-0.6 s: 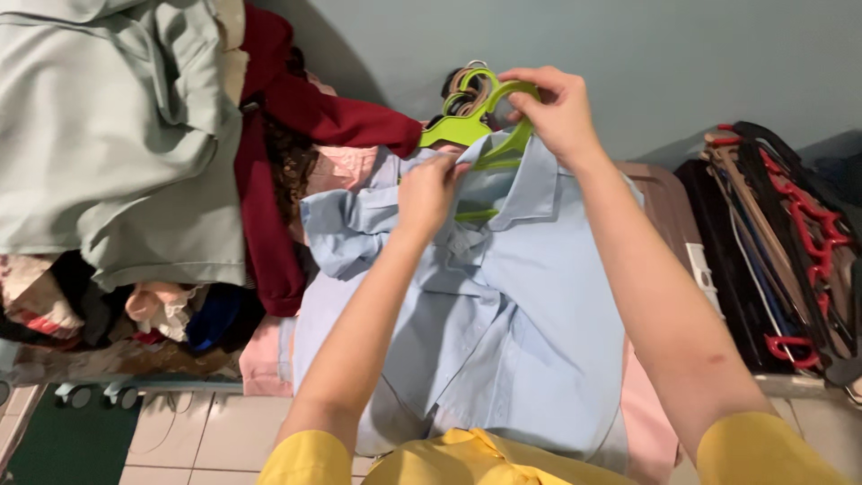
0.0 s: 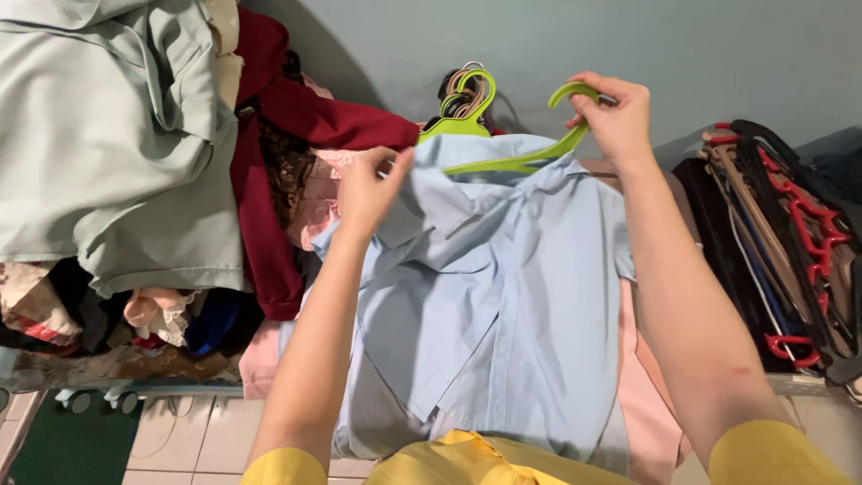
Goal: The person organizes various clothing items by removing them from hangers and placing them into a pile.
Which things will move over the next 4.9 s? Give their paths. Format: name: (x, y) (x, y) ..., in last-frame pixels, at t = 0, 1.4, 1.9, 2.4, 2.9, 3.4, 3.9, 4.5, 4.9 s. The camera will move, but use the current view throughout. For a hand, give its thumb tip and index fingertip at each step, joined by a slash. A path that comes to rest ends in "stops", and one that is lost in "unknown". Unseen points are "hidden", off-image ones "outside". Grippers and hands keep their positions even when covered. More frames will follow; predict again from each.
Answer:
light blue collared shirt: (488, 276) (495, 298) (504, 293) (499, 287) (499, 294) (480, 292) (476, 267) (502, 268) (511, 270)
lime green plastic hanger: (559, 148) (586, 153) (591, 153) (590, 149) (579, 154) (490, 177) (511, 127) (546, 118) (545, 131)
left hand: (413, 157)/(404, 161) (429, 193)/(416, 187) (442, 196)/(427, 202) (410, 171)/(405, 171) (409, 201)/(405, 206) (370, 143)/(366, 147) (421, 80)/(413, 58) (418, 215)/(416, 213) (454, 252)/(446, 249)
right hand: (573, 99)/(569, 82) (517, 179)/(512, 164) (492, 176)/(487, 162) (460, 154)/(460, 151) (463, 168)/(459, 161) (483, 152)/(486, 136) (517, 102)/(528, 101) (562, 75)/(568, 51) (560, 90)/(564, 70)

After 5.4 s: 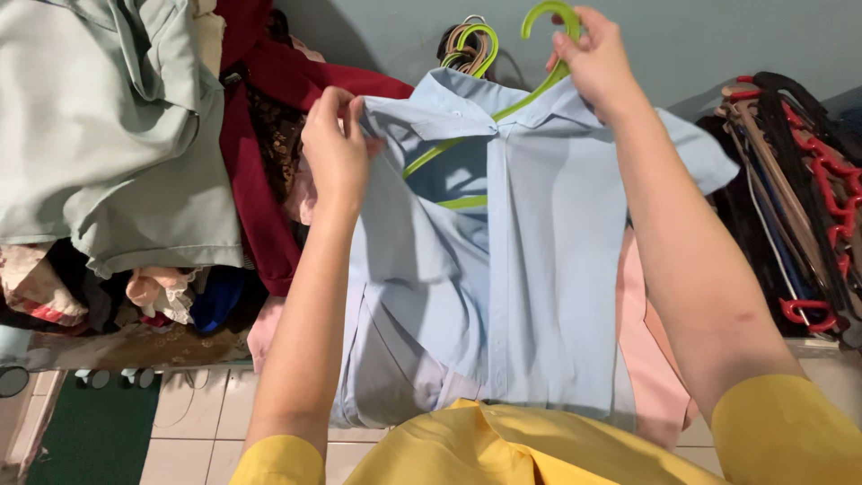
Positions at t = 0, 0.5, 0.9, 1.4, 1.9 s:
light blue collared shirt: (519, 236) (530, 238) (517, 257) (506, 259) (491, 248)
lime green plastic hanger: (532, 97) (572, 84) (496, 189) (476, 219) (403, 153)
left hand: (362, 105)/(356, 108) (418, 196)/(397, 122) (429, 147)/(406, 139) (464, 205)/(432, 148) (382, 147)/(352, 128)
right hand: (558, 41)/(556, 23) (617, 16)/outside (526, 99)/(521, 86) (482, 129)/(497, 123) (516, 161)/(531, 153)

